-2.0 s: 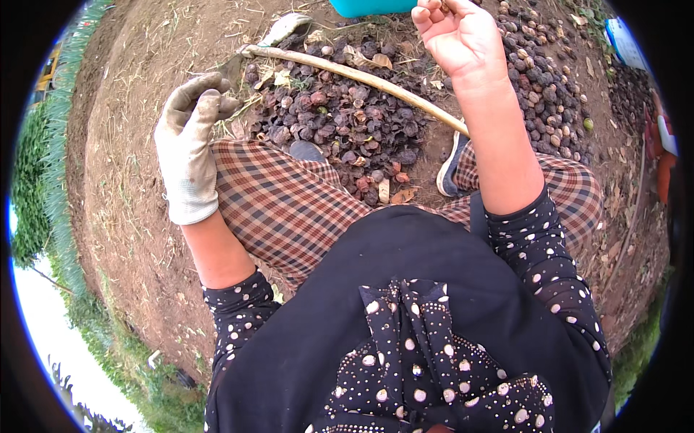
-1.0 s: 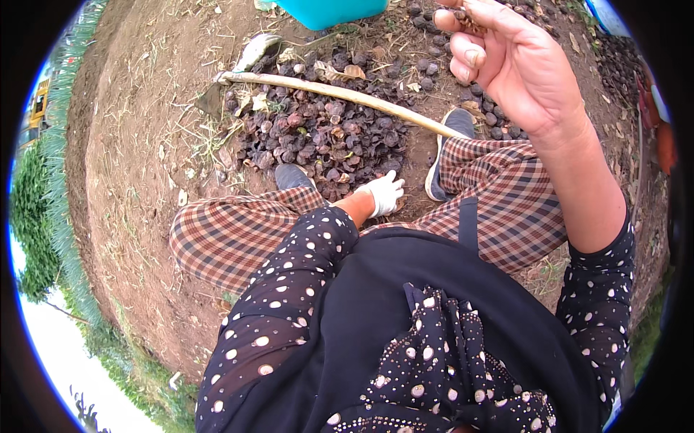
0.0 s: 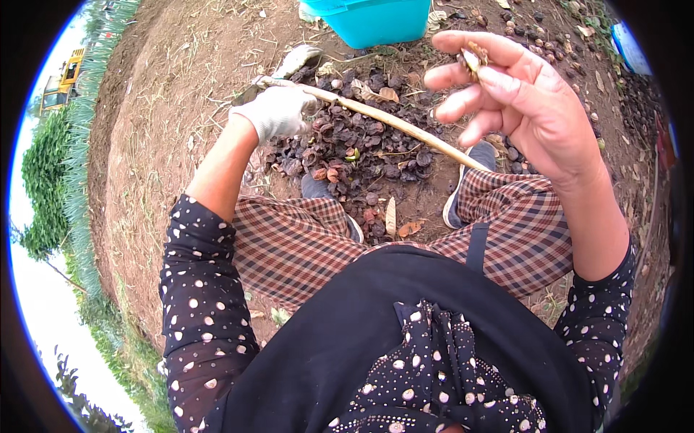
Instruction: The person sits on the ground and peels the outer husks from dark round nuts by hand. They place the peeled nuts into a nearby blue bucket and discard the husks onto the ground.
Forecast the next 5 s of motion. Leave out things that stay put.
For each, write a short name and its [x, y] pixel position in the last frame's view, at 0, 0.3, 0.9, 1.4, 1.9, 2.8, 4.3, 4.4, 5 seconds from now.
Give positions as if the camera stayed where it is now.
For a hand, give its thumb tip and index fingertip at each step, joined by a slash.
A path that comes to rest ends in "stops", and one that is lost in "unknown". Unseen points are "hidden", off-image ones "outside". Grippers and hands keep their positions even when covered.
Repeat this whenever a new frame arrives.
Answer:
small walnut kernel piece: [473, 60] [472, 409] hidden hidden hidden hidden hidden hidden hidden
dark round walnut: hidden hidden hidden hidden hidden hidden [366, 72] [346, 70] [323, 70]
left hand: [304, 125]/[308, 111] [328, 163]/[331, 142] [339, 141]/[349, 116] [345, 142]/[349, 121] [330, 144]/[341, 120] [341, 139]/[347, 117] [375, 96]/[378, 39] [360, 97]/[356, 38] [312, 72]/[335, 40]
right hand: [485, 66]/[438, 40] [491, 391]/[413, 398] [521, 346]/[468, 330] [487, 72]/[459, 38] [459, 127]/[449, 105] [446, 129]/[447, 112] [383, 70]/[399, 78] [364, 86]/[394, 102] [354, 98]/[346, 116]

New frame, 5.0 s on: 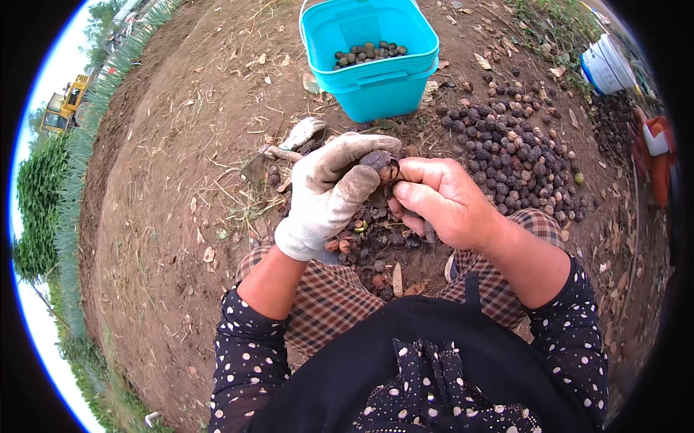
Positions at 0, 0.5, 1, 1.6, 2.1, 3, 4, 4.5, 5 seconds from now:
dark round walnut: [380, 167] [356, 137] [389, 163] [394, 169] [390, 174] [382, 162] [381, 178] [382, 177] [388, 180]
dark round walnut: hidden [420, 188] [414, 175] [417, 180] hidden hidden hidden [433, 171] [419, 191]
left hand: [383, 174]/[387, 140] [331, 119]/[369, 124] [383, 157]/[387, 141] [384, 154]/[391, 149] [380, 156]/[391, 158] [393, 177]/[386, 142] [388, 198]/[392, 158] [386, 204]/[398, 158] [389, 198]/[396, 159]
right hand: [401, 190]/[393, 204] [396, 199]/[408, 190] [393, 184]/[393, 175] [403, 180]/[405, 174] [407, 176]/[409, 188] [406, 168]/[414, 173] [402, 187]/[406, 186] [414, 170]/[413, 167] [398, 194]/[412, 186]

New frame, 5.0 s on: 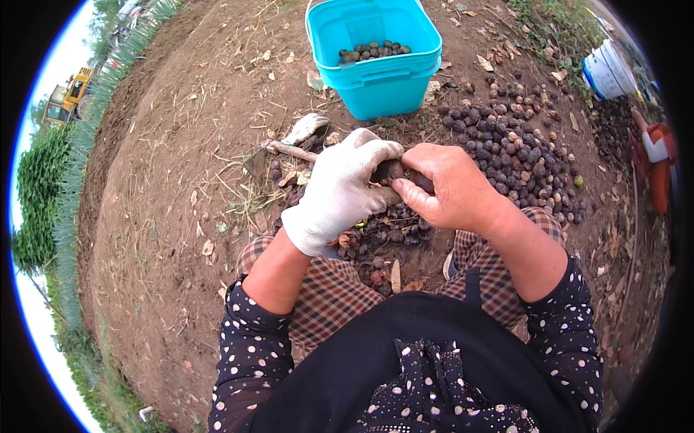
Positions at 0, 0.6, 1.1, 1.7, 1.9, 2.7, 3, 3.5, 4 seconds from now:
dark round walnut: [390, 171] [391, 186] [392, 188] [391, 176] [394, 184] [390, 173] stops
dark round walnut: [421, 183] hidden hidden [429, 188] [426, 190] [435, 181] [433, 186] hidden hidden
left hand: [390, 190]/[398, 151] [403, 204]/[398, 163] [399, 207]/[400, 166] [400, 206]/[398, 155] [401, 210]/[402, 158] [386, 204]/[396, 153] [386, 203]/[398, 154] [388, 203]/[399, 160] [392, 195]/[396, 150]
right hand: [400, 185]/[414, 178] [406, 187]/[416, 187] [408, 189]/[416, 189] [410, 191]/[416, 188] [411, 191]/[417, 191] [405, 187]/[413, 180] [404, 191]/[413, 185] stops

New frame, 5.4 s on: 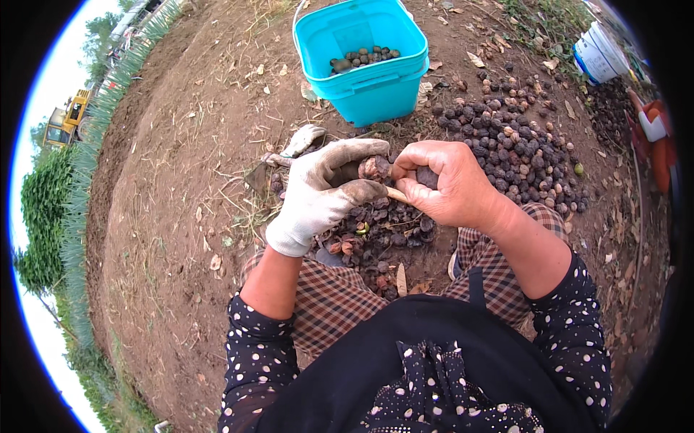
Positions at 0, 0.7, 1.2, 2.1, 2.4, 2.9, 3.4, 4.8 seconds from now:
dark round walnut: [374, 170] [386, 175] [376, 167] [383, 181] [384, 180] [385, 190] [373, 163] [387, 171]
dark round walnut: [427, 178] [435, 168] [441, 162] hidden hidden hidden [432, 173] [425, 179]
left hand: [379, 190]/[379, 146] [390, 193]/[395, 155] [385, 179]/[383, 144] [379, 193]/[392, 163] [376, 187]/[392, 158] [382, 195]/[393, 169] [376, 172]/[374, 144] [388, 179]/[381, 148]
right hand: [400, 184]/[404, 176] [408, 175]/[412, 174] [416, 158]/[427, 155] [406, 182]/[411, 186] [399, 170]/[406, 174] [401, 189]/[404, 190] [400, 172]/[398, 177] [403, 183]/[406, 175]

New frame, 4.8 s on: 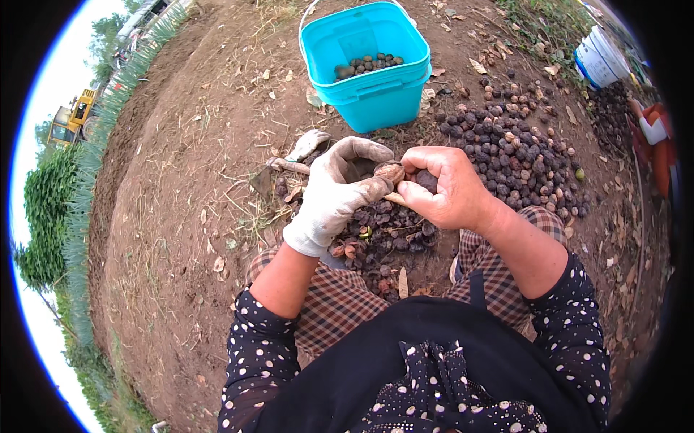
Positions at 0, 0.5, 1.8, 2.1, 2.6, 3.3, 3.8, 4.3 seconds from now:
dark round walnut: [389, 173] [380, 156] [391, 169] [398, 174] [395, 167] [379, 162] [405, 171] [404, 180]
dark round walnut: [425, 182] [434, 168] [432, 164] [433, 165] [446, 167] [430, 182] [434, 177] [434, 176]
left hand: [390, 181]/[383, 151] [362, 160]/[377, 134] [391, 163]/[398, 150] [395, 173]/[398, 155] [386, 155]/[401, 147] [371, 139]/[385, 135] [401, 161]/[402, 162] [399, 168]/[402, 170]
right hand: [404, 185]/[407, 178] [403, 176]/[407, 164] [407, 172]/[407, 167] [410, 174]/[412, 169] [405, 172]/[414, 159] [406, 191]/[410, 182] [416, 175]/[420, 173] [412, 180]/[413, 183]

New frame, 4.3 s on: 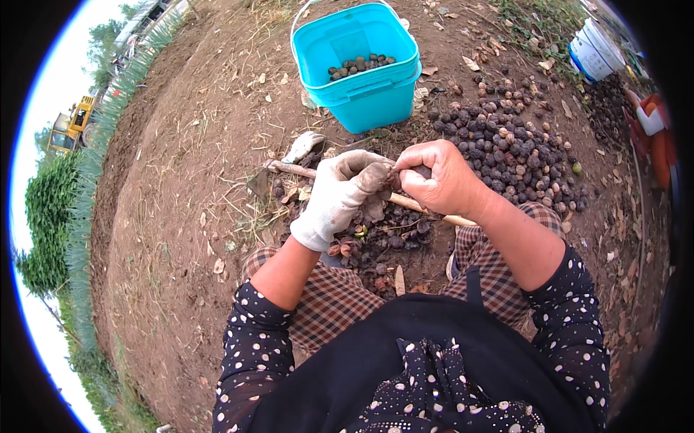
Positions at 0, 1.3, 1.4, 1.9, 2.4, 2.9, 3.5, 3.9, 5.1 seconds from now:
dark round walnut: [421, 172] [381, 147] [374, 147] [378, 171] [381, 179] [374, 176] [372, 169] [368, 160] [385, 181]
dark round walnut: hidden [440, 193] [442, 193] [432, 211] [423, 228] [439, 218] [428, 231] hidden hidden
left hand: [383, 165]/[389, 167] [388, 157]/[391, 128] [379, 156]/[385, 127] [393, 195]/[397, 148] [394, 201]/[395, 153] [387, 198]/[396, 155] [384, 190]/[383, 147] [361, 151]/[382, 138] [397, 201]/[397, 157]
right hand: [398, 177]/[400, 179] [409, 119]/[381, 139] [406, 126]/[386, 146] [397, 181]/[390, 190] [400, 190]/[383, 197] [394, 175]/[393, 197] [396, 202]/[382, 207] [391, 174]/[392, 173] [398, 188]/[397, 190]

